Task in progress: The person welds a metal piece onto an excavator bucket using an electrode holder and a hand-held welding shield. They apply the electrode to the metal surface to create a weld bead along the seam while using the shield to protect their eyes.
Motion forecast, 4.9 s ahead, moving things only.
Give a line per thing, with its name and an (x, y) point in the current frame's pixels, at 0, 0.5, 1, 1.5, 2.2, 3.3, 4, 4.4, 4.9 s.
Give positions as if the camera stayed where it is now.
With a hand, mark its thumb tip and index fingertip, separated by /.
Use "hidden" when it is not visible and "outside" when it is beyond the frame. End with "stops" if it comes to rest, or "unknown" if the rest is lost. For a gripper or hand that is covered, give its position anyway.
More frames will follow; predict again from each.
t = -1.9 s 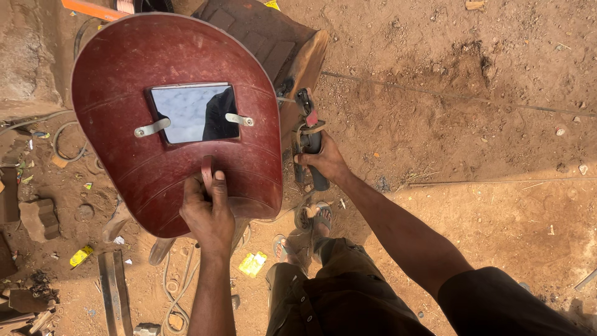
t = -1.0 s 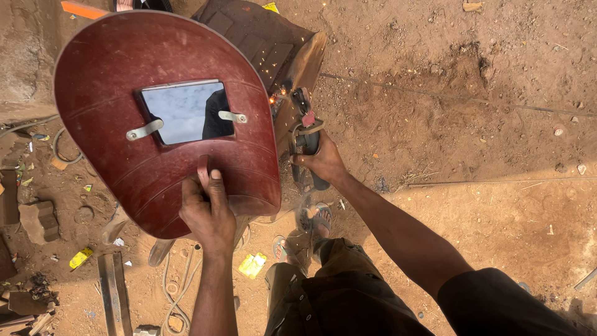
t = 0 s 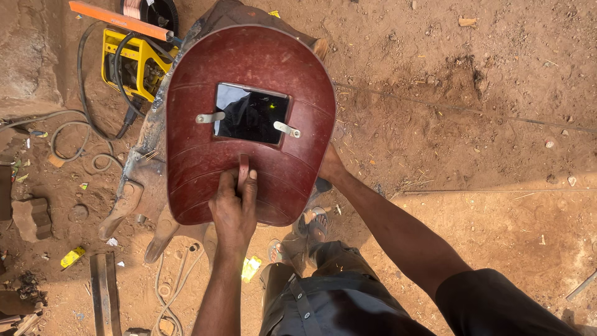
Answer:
red hand-held welding shield: (250, 124) (148, 184) (165, 157) (249, 156) (287, 225) (451, 237) hidden hidden hidden
black and red electrode holder: (322, 184) (329, 130) (305, 139) (325, 132) (357, 120) (473, 194) hidden hidden hidden
thin metal rod: hidden (244, 86) (244, 86) (244, 86) (244, 86) (270, 90) (257, 77) (269, 120) (248, 104)
left hand: (250, 175)/(249, 180) (185, 207)/(193, 222) (202, 192)/(207, 209) (252, 194)/(247, 195) (266, 246)/(261, 239) (248, 97)/(254, 67) (226, 75)/(225, 59) (282, 153)/(273, 156) (224, 133)/(217, 126)
right hand: (294, 163)/(304, 138) (313, 149)/(320, 131) (290, 155)/(296, 138) (289, 151)/(293, 137) (351, 136)/(340, 131) (454, 220)/(454, 207) unknown

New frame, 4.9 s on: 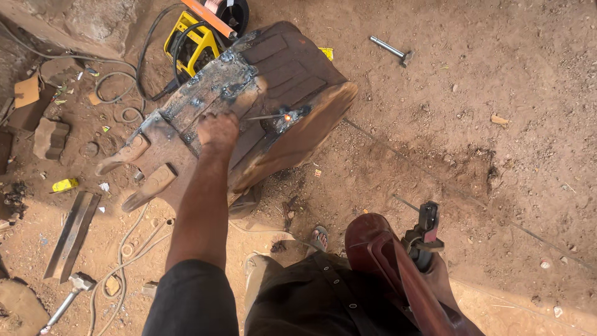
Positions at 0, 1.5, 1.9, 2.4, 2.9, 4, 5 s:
red hand-held welding shield: hidden hidden hidden hidden (323, 251) (261, 128) (290, 136)
black and red electrode holder: hidden hidden hidden hidden hidden (339, 163) (350, 202)
thin metal rod: (262, 118) (305, 132) (231, 177) (114, 165) stops
left hand: (229, 131)/(227, 123) (292, 166)/(291, 164) (258, 211)/(261, 221) (148, 199)/(152, 195) (292, 256)/(295, 257) (259, 154)/(252, 173) (285, 161)/(277, 178)

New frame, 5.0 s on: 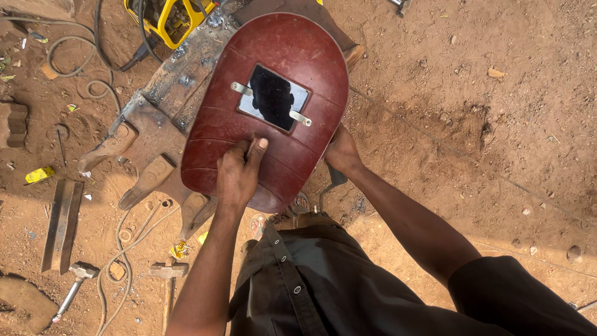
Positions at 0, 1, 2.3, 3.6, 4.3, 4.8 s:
red hand-held welding shield: (266, 110) (198, 104) (192, 97) (128, 173) (164, 313) (147, 269)
black and red electrode holder: (336, 173) (301, 131) (303, 132) (304, 156) (385, 180) (373, 197)
left hand: (264, 140)/(256, 160) (210, 132)/(220, 155) (207, 127)/(220, 149) (156, 201)/(177, 212) (162, 276)/(180, 280) (139, 246)/(154, 253)
right hand: (312, 143)/(323, 130) (305, 160)/(319, 131) (308, 160)/(321, 131) (310, 183)/(322, 151) (365, 193)/(386, 175) (364, 205)/(369, 195)

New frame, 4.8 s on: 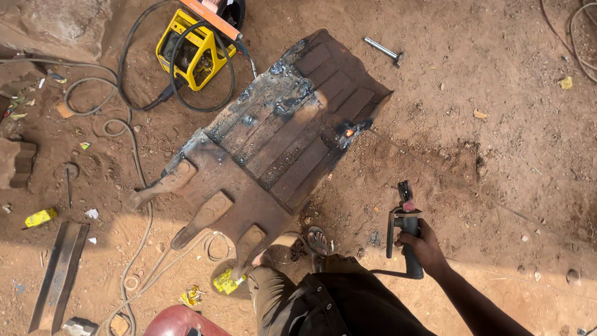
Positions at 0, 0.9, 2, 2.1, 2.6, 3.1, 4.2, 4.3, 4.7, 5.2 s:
red hand-held welding shield: (185, 324) (145, 142) (261, 114) (260, 114) (209, 94) (183, 106) (242, 102) (233, 89) (200, 86) (228, 100)
black and red electrode holder: (408, 227) (299, 131) hidden hidden (299, 122) (297, 118) (321, 135) (307, 139) (290, 125) hidden
left hand: (174, 297)/(192, 304) (161, 162)/(175, 178) (251, 140)/(254, 149) (250, 142)/(253, 152) (217, 128)/(227, 144) (196, 131)/(209, 149) (244, 134)/(249, 150) (240, 129)/(246, 147) (212, 122)/(223, 141) (229, 134)/(236, 150)
right hand: (402, 235)/(402, 225) (310, 150)/(312, 117) (312, 139)/(329, 136) (312, 138)/(330, 136) (307, 141)/(310, 111) (307, 139)/(310, 108) (301, 157)/(311, 126) (286, 160)/(303, 136) (291, 146)/(303, 118) (298, 144)/(308, 118)

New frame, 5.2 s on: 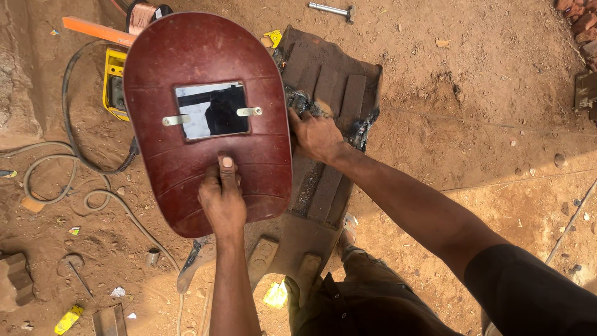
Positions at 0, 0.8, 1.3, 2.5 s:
red hand-held welding shield: (210, 123) (263, 121) (176, 124) (247, 125)
left hand: (227, 158)/(237, 170) (263, 155)/(263, 155) (205, 154)/(225, 168) (257, 152)/(265, 167)
right hand: (292, 138)/(291, 108) (302, 141)/(298, 120) (298, 143)/(300, 111) (300, 148)/(300, 118)

